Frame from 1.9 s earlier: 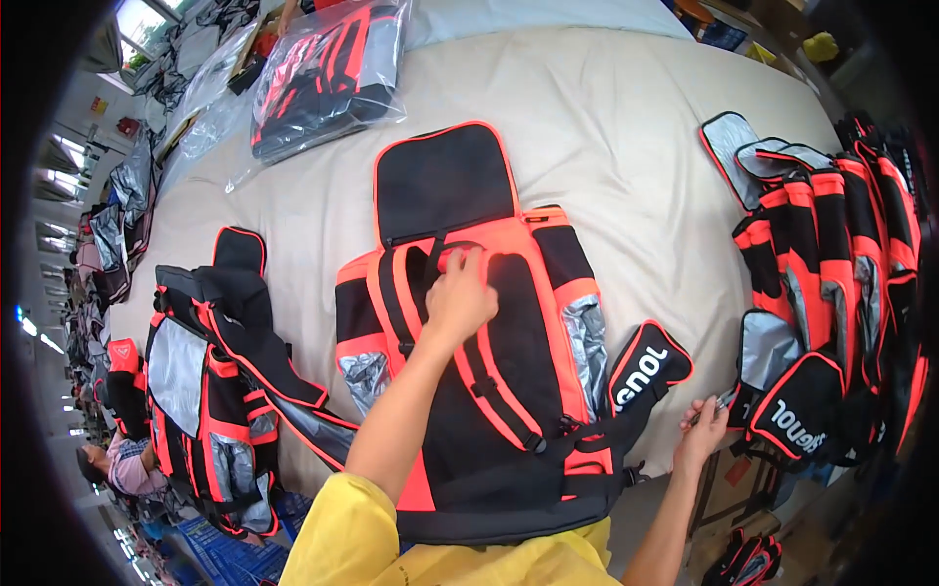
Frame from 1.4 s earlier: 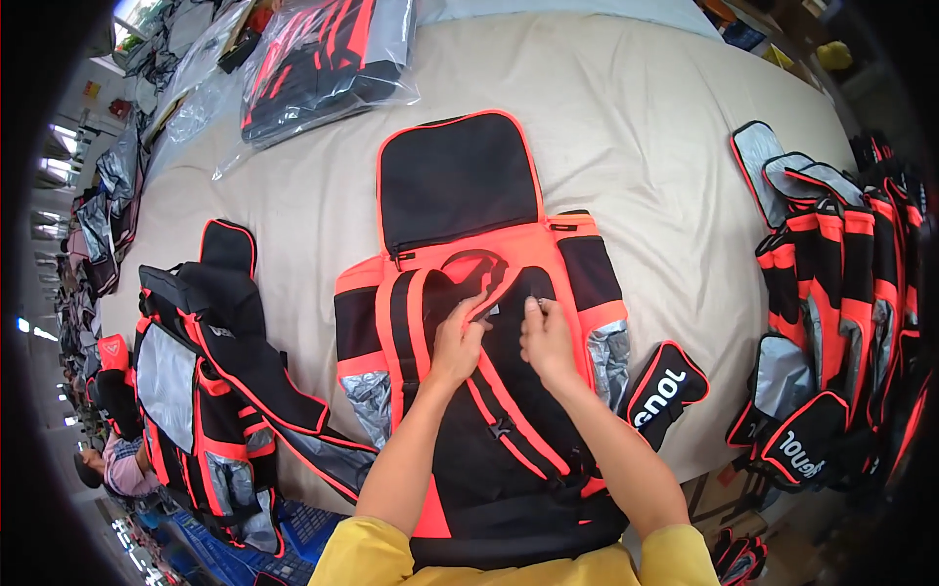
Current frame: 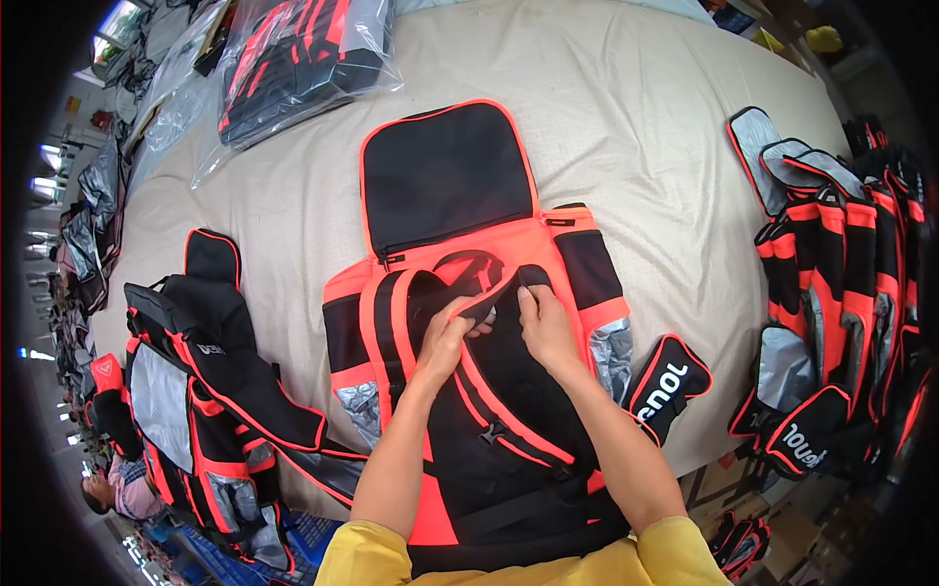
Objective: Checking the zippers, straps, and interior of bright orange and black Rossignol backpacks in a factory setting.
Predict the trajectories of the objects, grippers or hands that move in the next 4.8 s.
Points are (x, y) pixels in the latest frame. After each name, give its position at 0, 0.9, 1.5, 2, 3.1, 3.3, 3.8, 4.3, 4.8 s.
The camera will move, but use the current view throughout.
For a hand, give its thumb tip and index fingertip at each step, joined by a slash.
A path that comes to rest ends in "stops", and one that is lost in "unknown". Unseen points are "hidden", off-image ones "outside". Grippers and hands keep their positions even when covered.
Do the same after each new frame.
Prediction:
orange and black Rossignol backpack: (481, 374) (487, 381) (473, 486) (481, 477) (484, 462) (484, 462) (497, 403) (492, 399) (497, 406)
small black thread snips: (522, 284) (715, 417) stops
left hand: (468, 322)/(488, 306) (402, 428)/(376, 411) (421, 442)/(462, 418) (498, 426)/(493, 416) (410, 440)/(377, 400) (445, 551)/(420, 516) (466, 524)/(465, 508) (493, 530)/(484, 519) (506, 515)/(498, 510)
right hand: (523, 291)/(525, 295) (676, 405)/(686, 385) (503, 405)/(486, 364) (568, 493)/(575, 453) unknown

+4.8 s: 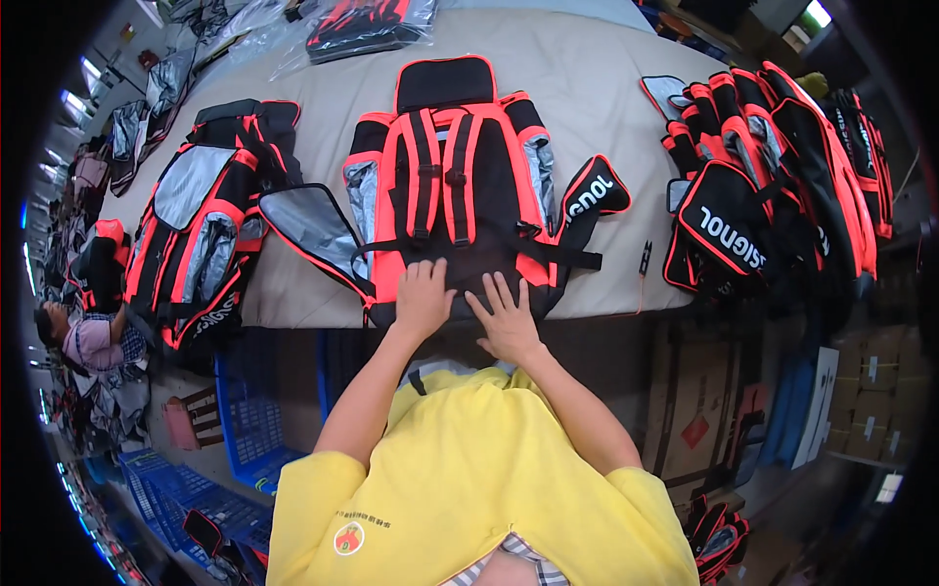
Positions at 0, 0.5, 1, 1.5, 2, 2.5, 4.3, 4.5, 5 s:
left hand: (447, 286)/(441, 264) (434, 288)/(440, 259) (294, 313)/(299, 283) (335, 293)/(344, 273) (431, 332)/(441, 321) (386, 312)/(394, 310) (387, 284)/(390, 279) stops
right hand: (482, 342)/(470, 295) (483, 342)/(473, 296) (487, 339)/(476, 295) (475, 336)/(475, 293) (430, 339)/(432, 288) (524, 320)/(554, 301) (529, 234)/(541, 215) (530, 234)/(544, 226) (594, 281)/(568, 287)

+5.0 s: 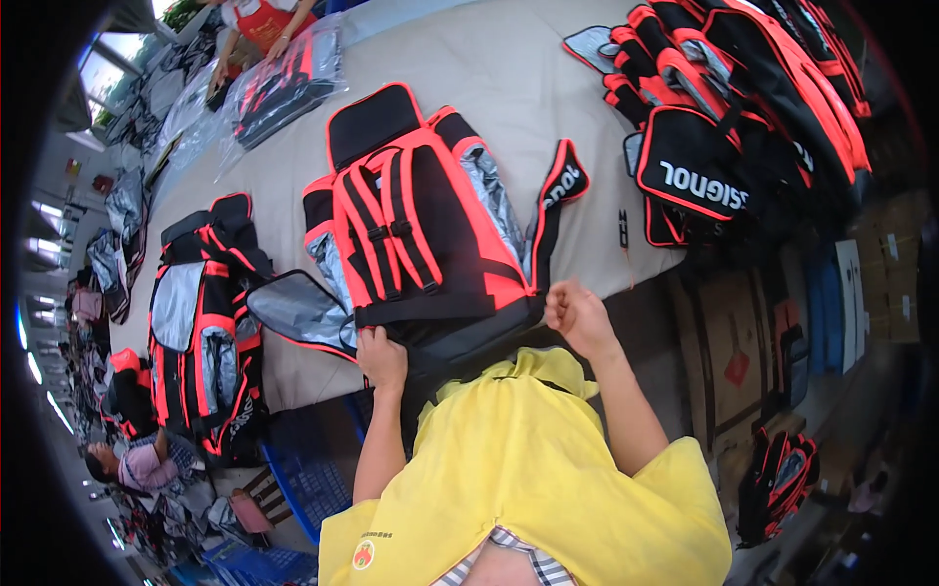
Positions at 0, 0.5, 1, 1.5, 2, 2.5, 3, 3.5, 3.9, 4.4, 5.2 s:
left hand: (384, 339)/(381, 331) (363, 336)/(362, 328) (480, 352)/(474, 340) (454, 370)/(454, 360) (446, 372)/(442, 366) (438, 368)/(433, 360) (437, 375)/(439, 369) (442, 372)/(438, 363) (446, 370)/(438, 358) (426, 375)/(423, 368) (417, 368)/(412, 362)
right hand: (569, 280)/(547, 292) (629, 272)/(558, 252) (585, 271)/(479, 241) (539, 295)/(437, 271) (524, 289)/(429, 276) (507, 309)/(416, 285) (482, 322)/(412, 298) (517, 284)/(427, 282) (514, 273)/(423, 276) unknown

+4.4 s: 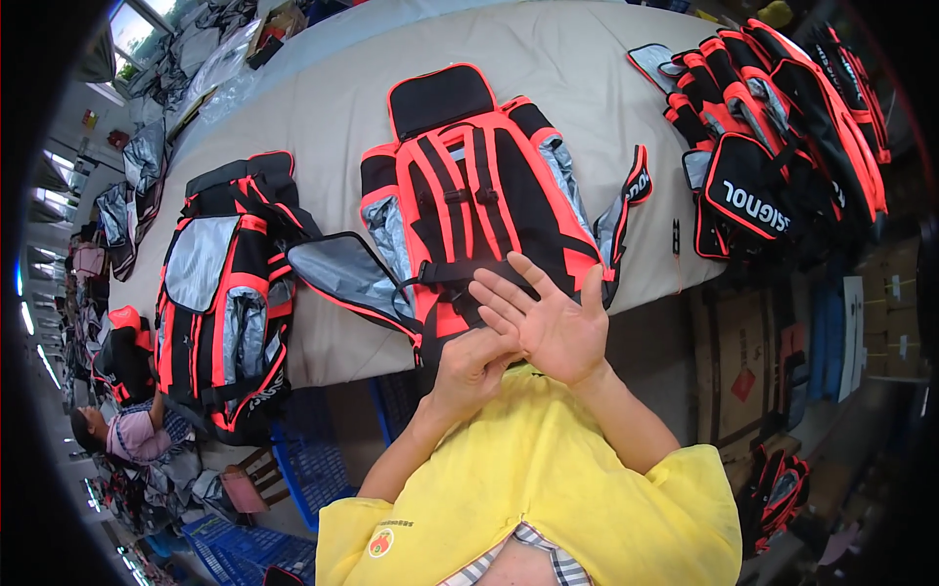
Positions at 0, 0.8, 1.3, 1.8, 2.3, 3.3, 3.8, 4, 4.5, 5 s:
left hand: (516, 353)/(519, 345) (480, 349)/(476, 343) (479, 333)/(475, 333) (488, 322)/(485, 323) (575, 290)/(574, 261) (554, 214)/(523, 181) (558, 214)/(527, 185) (551, 215)/(527, 188) (568, 206)/(554, 204) (544, 193)/(539, 211)

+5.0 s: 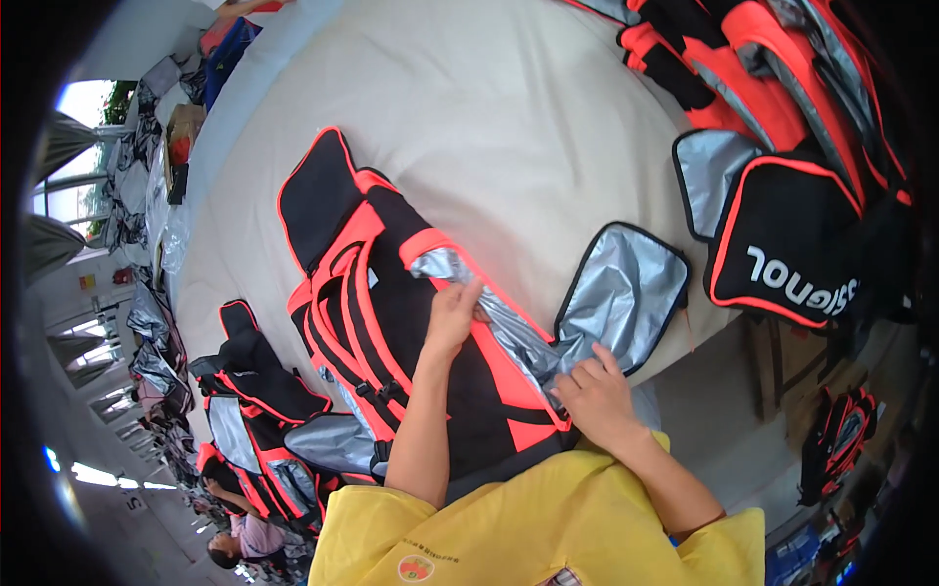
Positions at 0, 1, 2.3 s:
orange and black Rossignol backpack: (418, 337) (429, 339) (436, 350)
left hand: (480, 278)/(483, 301) (589, 403)/(584, 373) (602, 399)/(583, 381)
right hand: (559, 394)/(565, 383) (642, 344)/(640, 327) (602, 259)/(600, 225)

